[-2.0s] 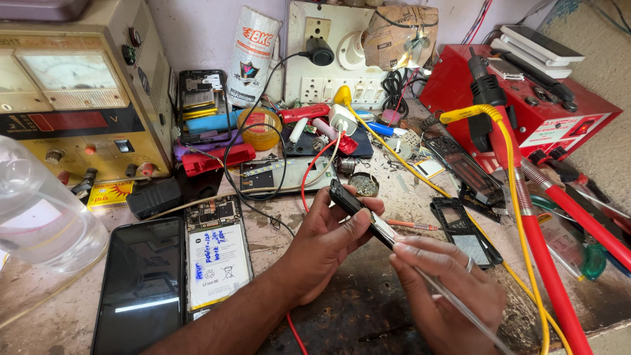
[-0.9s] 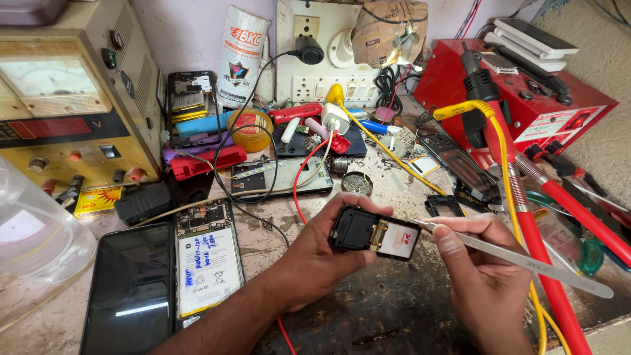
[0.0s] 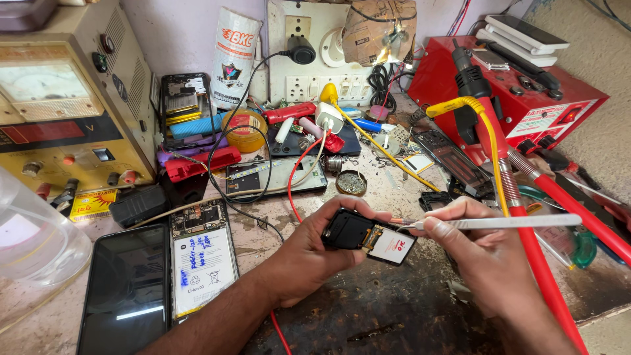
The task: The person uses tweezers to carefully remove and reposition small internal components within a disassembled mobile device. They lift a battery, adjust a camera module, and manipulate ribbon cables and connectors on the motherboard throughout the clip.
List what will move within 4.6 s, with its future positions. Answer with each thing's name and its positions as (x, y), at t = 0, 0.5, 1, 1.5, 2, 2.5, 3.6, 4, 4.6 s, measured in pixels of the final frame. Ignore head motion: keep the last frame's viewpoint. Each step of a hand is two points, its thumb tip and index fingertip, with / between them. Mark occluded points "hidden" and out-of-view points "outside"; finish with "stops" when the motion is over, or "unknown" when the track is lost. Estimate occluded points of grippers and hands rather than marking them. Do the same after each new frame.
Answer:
small black keypad phone: (370, 238) (369, 233) (370, 238) (371, 242) (377, 251) (356, 218) (374, 239) (375, 225) (370, 217)
metal tweezers: (493, 223) (492, 257) (485, 240) (485, 230) (472, 212) (532, 283) (431, 307) (402, 294) (443, 293)
left hand: (362, 263)/(370, 215) (365, 258)/(368, 212) (364, 264)/(372, 218) (363, 267)/(375, 223) (371, 275)/(383, 231) (340, 210)/(349, 191) (373, 269)/(362, 213) (374, 246)/(356, 206) (371, 241)/(353, 199)
right hand: (432, 224)/(431, 223) (420, 234)/(424, 222) (415, 230)/(415, 225) (419, 229)/(418, 225) (425, 220)/(426, 217) (471, 256)/(471, 249) (410, 291)/(424, 289) (383, 282)/(399, 277) (418, 268)/(432, 269)

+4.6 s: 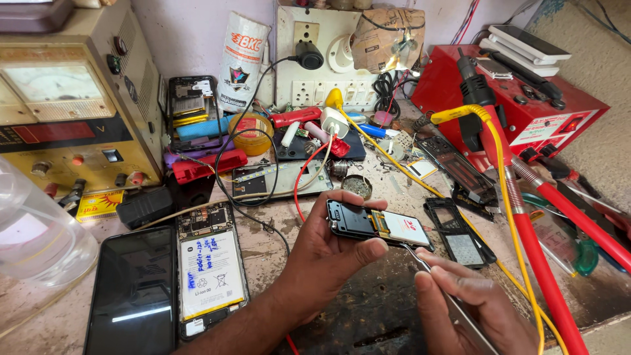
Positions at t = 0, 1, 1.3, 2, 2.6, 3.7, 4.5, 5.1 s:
small black keypad phone: (379, 224) (375, 220) (364, 220) (364, 229) (330, 248) (334, 252) stops
metal tweezers: (452, 301) (428, 298) (461, 296) (436, 284) (386, 268) (428, 307) (431, 274) (430, 278)
left hand: (379, 247)/(361, 205) (374, 240)/(355, 204) (372, 233)/(351, 201) (323, 197)/(360, 201) (290, 190)/(349, 204) (298, 196)/(355, 207) (301, 194)/(355, 209) (300, 191)/(356, 208)
right hand: (426, 275)/(440, 277) (403, 269)/(419, 272) (430, 262)/(441, 248) (400, 246)/(396, 233) (398, 265)/(382, 226) (367, 283)/(375, 269) (373, 268)/(377, 256) (378, 274)/(379, 264)

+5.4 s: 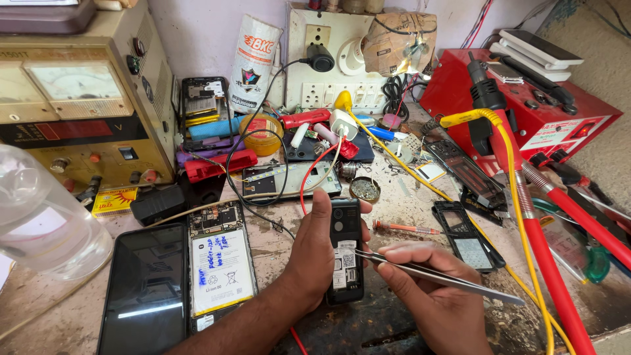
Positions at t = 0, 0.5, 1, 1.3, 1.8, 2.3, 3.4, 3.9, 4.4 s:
small black keypad phone: (345, 251) (345, 252) (350, 264) (348, 259) (346, 254) (351, 241) (386, 223) (384, 221) (400, 220)
metal tweezers: (441, 278) (433, 273) (442, 287) (441, 282) (494, 283) (352, 288) (379, 264) (391, 279) (407, 278)
left hand: (314, 192)/(367, 211) (316, 190)/(369, 211) (334, 192)/(385, 229) (332, 196)/(383, 223) (327, 193)/(377, 217) (330, 195)/(375, 215) (370, 172)/(409, 197) (383, 170)/(391, 193) (401, 182)/(394, 185)
right hand: (387, 272)/(391, 258) (384, 276)/(388, 266) (396, 296)/(397, 289) (392, 288)/(394, 273) (418, 266)/(417, 260) (370, 280)/(364, 274) (392, 244)/(393, 233) (366, 267)/(394, 220) (384, 270)/(405, 230)

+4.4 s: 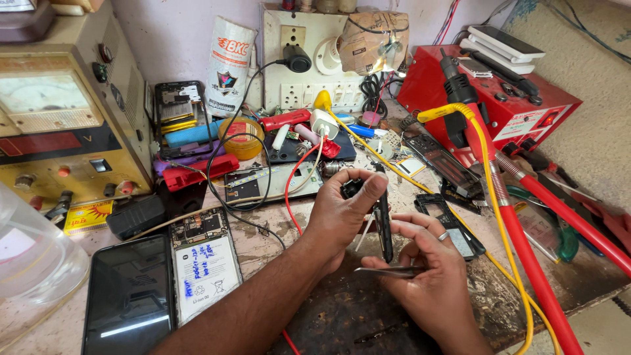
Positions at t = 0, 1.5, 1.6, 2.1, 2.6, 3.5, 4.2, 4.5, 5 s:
small black keypad phone: (383, 215) (412, 200) (411, 199) (401, 194) (399, 191) (404, 221) (416, 222) stops
metal tweezers: (392, 271) (454, 236) (444, 234) (440, 238) (409, 248) (485, 239) (492, 262) (492, 264) (491, 270)
left hand: (381, 178)/(376, 181) (407, 223)/(396, 182) (410, 223)/(395, 184) (400, 200)/(380, 180) (406, 211)/(367, 173) (386, 246)/(384, 203) (397, 248)/(397, 202) (399, 247)/(398, 201) (403, 248)/(399, 204)
right hand: (370, 266)/(388, 224) (415, 243)/(430, 209) (413, 246)/(425, 211) (404, 245)/(407, 220) (395, 254)/(411, 215) (439, 227)/(441, 210) (448, 236)/(455, 229) (448, 236)/(454, 230) (448, 239)/(459, 236)

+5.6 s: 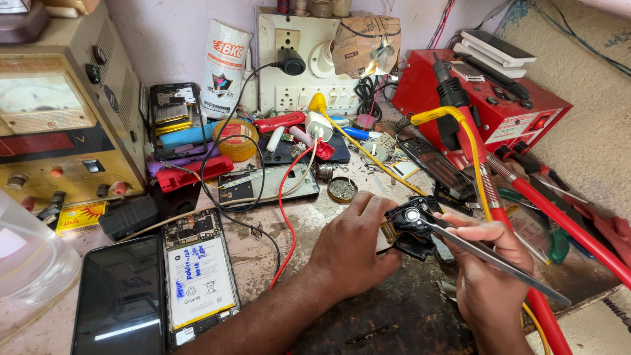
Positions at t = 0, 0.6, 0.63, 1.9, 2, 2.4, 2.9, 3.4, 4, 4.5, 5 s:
metal tweezers: (493, 260) (493, 249) (494, 249) (512, 254) (508, 256) (486, 274) (479, 272) (518, 230) (508, 251) (470, 272) (472, 261)
left hand: (396, 253)/(393, 207) (394, 254)/(405, 187) (396, 255)/(411, 189) (397, 250)/(393, 198) (397, 250)/(394, 197) (398, 249)/(397, 200) (395, 252)/(400, 201) (392, 256)/(407, 210) (395, 255)/(396, 210) (396, 252)/(389, 206) (391, 253)/(388, 205)
right hand: (447, 238)/(459, 234) (461, 233)/(469, 228) (462, 233)/(469, 227) (474, 232)/(481, 228) (474, 231)/(483, 225) (450, 240)/(463, 237) (442, 240)/(450, 234) (466, 222)/(468, 217) (463, 229)/(472, 217) (431, 236)/(440, 226) (428, 236)/(438, 221)

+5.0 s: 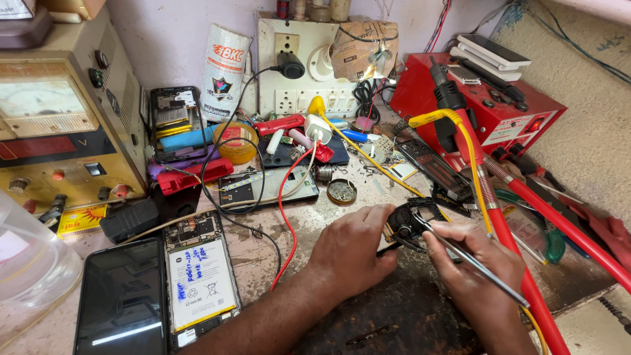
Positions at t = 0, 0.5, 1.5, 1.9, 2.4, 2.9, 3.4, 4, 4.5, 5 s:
small black keypad phone: (404, 228) (403, 229) (415, 227) (415, 231) (415, 234) (411, 233) (420, 239) (424, 243) stops
metal tweezers: (471, 261) (447, 273) (493, 243) (494, 247) (496, 249) (492, 247) (491, 259) (486, 263) (485, 259) (482, 258)
left hand: (392, 253)/(389, 205) (388, 254)/(385, 206) (401, 254)/(396, 205) (402, 256)/(399, 210) (403, 259)/(399, 212) (400, 258)/(397, 211) (403, 264)/(407, 215) (405, 271)/(410, 218) (405, 267)/(415, 220) (402, 266)/(414, 220)
right hand: (428, 236)/(438, 222) (420, 248)/(424, 233) (464, 223)/(463, 219) (466, 229)/(462, 224) (469, 230)/(464, 227) (464, 228)/(461, 225) (448, 223)/(463, 216) (452, 227)/(471, 224) (450, 227)/(466, 220) (447, 220)/(462, 222)

